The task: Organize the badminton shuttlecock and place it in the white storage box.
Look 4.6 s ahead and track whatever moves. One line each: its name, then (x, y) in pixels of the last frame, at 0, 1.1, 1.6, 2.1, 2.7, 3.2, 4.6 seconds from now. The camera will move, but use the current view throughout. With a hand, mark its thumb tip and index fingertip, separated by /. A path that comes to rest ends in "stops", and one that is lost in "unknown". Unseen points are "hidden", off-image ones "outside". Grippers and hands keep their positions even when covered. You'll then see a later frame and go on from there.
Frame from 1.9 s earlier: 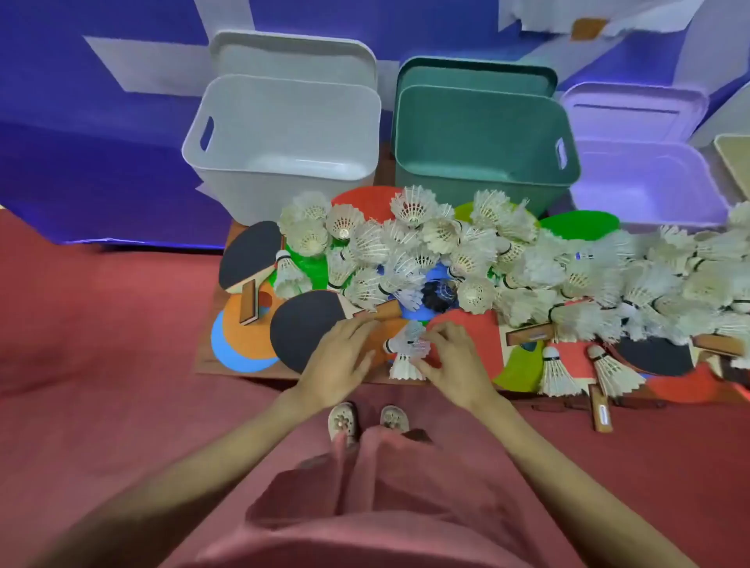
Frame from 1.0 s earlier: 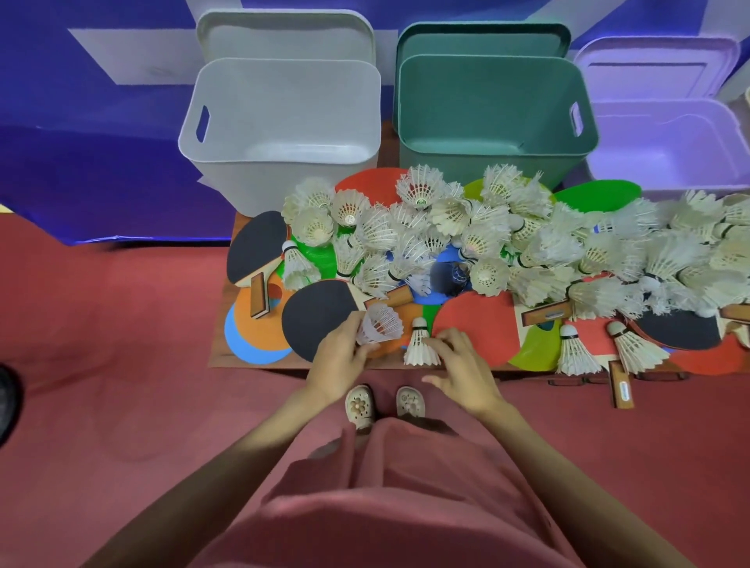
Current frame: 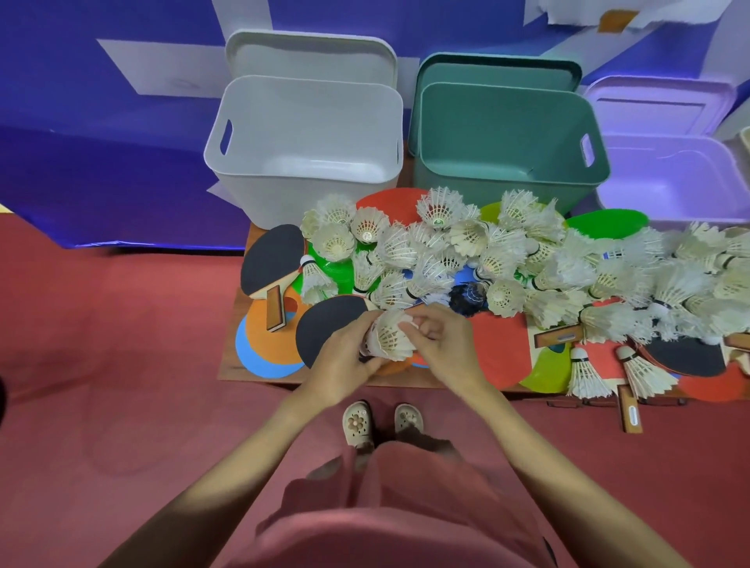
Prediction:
stack of white shuttlecocks: (384, 336) (358, 292) (299, 288) (292, 284) (290, 274) (251, 269) (268, 253)
white shuttlecock: (390, 290) (369, 278) hidden hidden hidden hidden hidden
white shuttlecock: (334, 242) (334, 242) (332, 242) (352, 231) (296, 257) hidden hidden
left hand: (392, 354)/(390, 314) (363, 318)/(351, 274) (304, 316)/(282, 280) (299, 309)/(276, 276) (298, 305)/(270, 276) (250, 302)/(227, 270) (258, 281)/(243, 244)
right hand: (401, 322)/(402, 317) (372, 298)/(365, 302) (352, 257)/(341, 245) (339, 226)/(341, 227) (328, 249)/(317, 239) (319, 282)/(307, 264) (350, 230)/(343, 218)

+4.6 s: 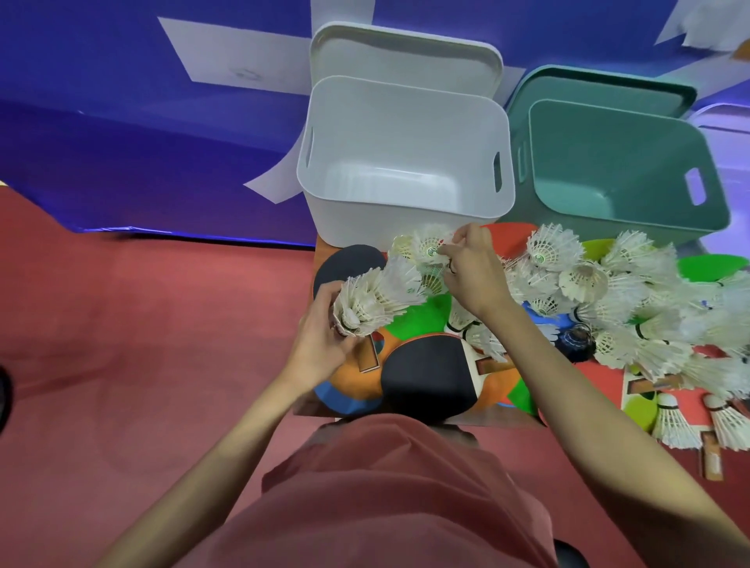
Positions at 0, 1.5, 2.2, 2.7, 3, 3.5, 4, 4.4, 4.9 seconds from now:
stack of white shuttlecocks: (377, 296) (359, 268) (352, 268) (362, 271) (350, 270) (365, 264) (344, 242) (335, 252) (335, 256)
white shuttlecock: (435, 245) (377, 238) hidden hidden hidden hidden hidden hidden hidden
white shuttlecock: (432, 281) (432, 281) (432, 281) (431, 275) (437, 268) (392, 237) (370, 211) (360, 223) (365, 226)
white shuttlecock: (404, 248) (404, 248) (404, 248) (404, 248) (404, 248) (404, 248) (404, 248) (402, 250) (429, 210)
left hand: (370, 329)/(354, 288) (360, 311)/(338, 270) (354, 317)/(333, 273) (361, 317)/(339, 274) (354, 320)/(330, 276) (358, 310)/(339, 272) (345, 293)/(323, 257) (335, 300)/(311, 264) (329, 303)/(309, 269)
right hand: (454, 268)/(444, 252) (434, 274)/(436, 260) (446, 264)/(448, 270) (440, 298)/(438, 299) (442, 297)/(446, 302) (414, 250)/(404, 245) (439, 220)/(433, 205) (384, 262)/(398, 266) (439, 232)/(436, 238)

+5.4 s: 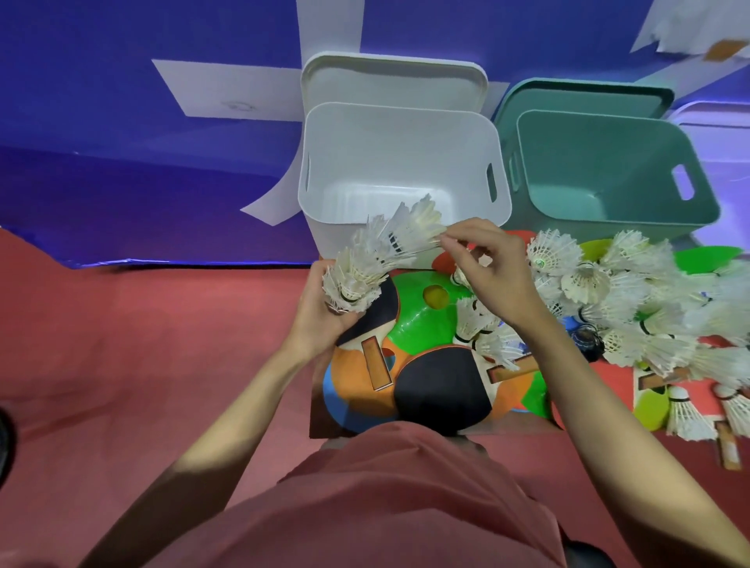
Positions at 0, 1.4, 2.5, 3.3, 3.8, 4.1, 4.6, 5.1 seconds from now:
stack of white shuttlecocks: (375, 258) (420, 257) (404, 182) (399, 187) (402, 195) stops
left hand: (369, 308)/(345, 272) (378, 305)/(364, 264) (358, 176)/(373, 160) (369, 183)/(361, 160) (399, 176)/(392, 147) (434, 219)/(436, 192) (441, 315)/(440, 296) (486, 330)/(449, 318)
right hand: (444, 241)/(434, 240) (495, 242)/(493, 267) (462, 175)/(450, 166) (464, 183)/(450, 180) (476, 167)/(474, 153) (535, 224)/(535, 205) (503, 318)/(504, 321) (566, 291)/(568, 303)

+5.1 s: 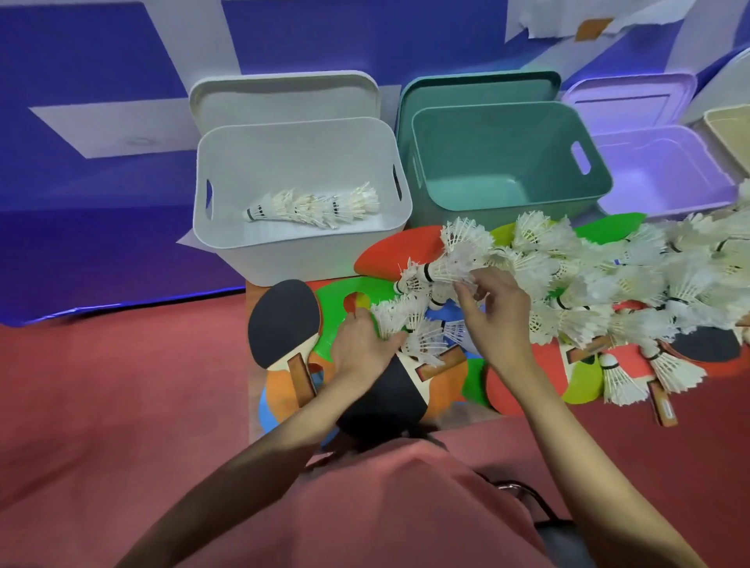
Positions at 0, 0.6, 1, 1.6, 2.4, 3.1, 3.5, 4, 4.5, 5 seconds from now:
stack of white shuttlecocks: (390, 316) (397, 301) (387, 296) (354, 307) (387, 306) (371, 297) (403, 296) (398, 283) (403, 271) (413, 271)
white shuttlecock: (449, 269) (432, 283) (395, 293) hidden hidden hidden hidden hidden hidden hidden
white shuttlecock: (424, 340) (424, 340) (424, 340) (422, 339) (406, 297) hidden hidden hidden hidden hidden
white shuttlecock: (465, 238) (465, 238) (465, 238) (465, 238) (465, 238) (457, 219) (418, 279) (406, 269) (411, 259) hidden
white shuttlecock: hidden (494, 271) (494, 271) (494, 271) (494, 271) (494, 271) (494, 271) (508, 264) (483, 215) (443, 242)
left hand: (404, 330)/(369, 324) (392, 321)/(377, 292) (393, 322)/(373, 286) (357, 333)/(339, 303) (380, 335)/(362, 299) (367, 331)/(349, 300) (394, 331)/(377, 298) (391, 320)/(370, 289) (395, 308)/(374, 278) (406, 308)/(386, 272)
right hand: (458, 282)/(464, 293) (443, 306)/(432, 302) (419, 314)/(402, 296) (423, 356)/(424, 356) (433, 314)/(430, 298) (469, 239)/(462, 236) (436, 302)/(423, 302) (503, 261)/(510, 249) (496, 202)/(496, 202) (459, 223)/(455, 225)

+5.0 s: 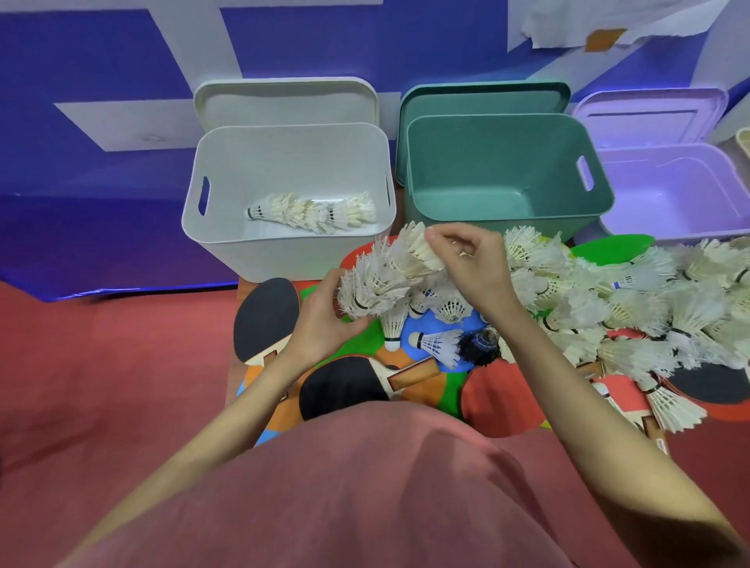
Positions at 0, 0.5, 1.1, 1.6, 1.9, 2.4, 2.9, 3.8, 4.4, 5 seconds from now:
stack of white shuttlecocks: (381, 278) (370, 286) (366, 285) (360, 282) (352, 266) (318, 282) (309, 284) (349, 259) (342, 266) (368, 263)
white shuttlecock: (412, 251) (403, 265) (399, 265) hidden hidden hidden hidden hidden hidden hidden
bluish white shuttlecock: (437, 345) (435, 344) (461, 252) (398, 260) (384, 238) (350, 252) (341, 253) hidden hidden hidden
white shuttlecock: (394, 327) (394, 327) (394, 327) (394, 327) (394, 327) (384, 325) (383, 310) (389, 227) (381, 235) hidden
white shuttlecock: hidden (457, 262) (457, 262) (457, 262) (457, 262) (457, 262) (457, 262) (457, 262) (452, 253) (425, 232)
left hand: (375, 314)/(359, 277) (355, 328)/(341, 293) (347, 324)/(334, 290) (347, 322)/(332, 281) (341, 313)/(320, 278) (311, 325)/(289, 294) (302, 326)/(279, 294) (335, 313)/(310, 284) (322, 319)/(300, 288) (348, 317)/(329, 275)
right hand: (428, 233)/(425, 234) (447, 343)/(462, 363) (480, 273)/(482, 277) (411, 271)/(411, 272) (416, 254)/(410, 237) (382, 332)/(369, 300) (392, 297)/(399, 298) (454, 234)/(450, 235) (454, 265)/(451, 279) (434, 251)/(438, 270)

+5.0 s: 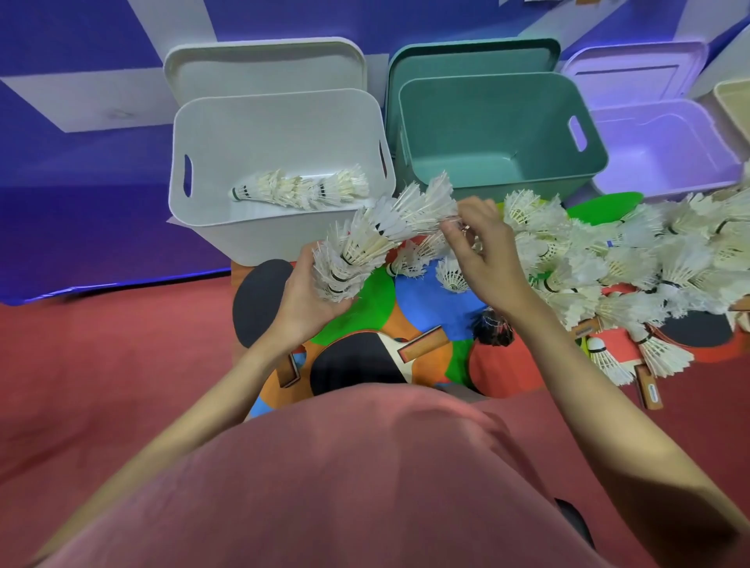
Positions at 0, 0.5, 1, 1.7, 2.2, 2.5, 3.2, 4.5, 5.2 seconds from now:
stack of white shuttlecocks: (377, 237) (397, 236) (407, 245) (394, 247) (386, 244) (377, 238) (288, 119) (303, 200) (307, 200)
white shuttlecock: (432, 200) (460, 194) (473, 209) (455, 209) hidden hidden hidden hidden hidden
black shuttlecock: (492, 327) (492, 327) (492, 325) (521, 214) (474, 206) (464, 196) (365, 105) hidden (361, 190)
left hand: (357, 294)/(335, 252) (367, 295)/(351, 259) (366, 300)/(352, 264) (362, 303)/(344, 267) (356, 302)/(336, 264) (348, 301)/(327, 262) (231, 162)/(231, 130) (267, 218)/(253, 177) (274, 187)/(265, 159)
right hand: (446, 219)/(453, 238) (499, 226)/(496, 211) (505, 335)/(503, 313) (528, 226)/(525, 218) (482, 224)/(464, 206) (478, 178)/(469, 190) (356, 127)/(356, 143) (356, 190)/(348, 166) (355, 154)/(347, 136)

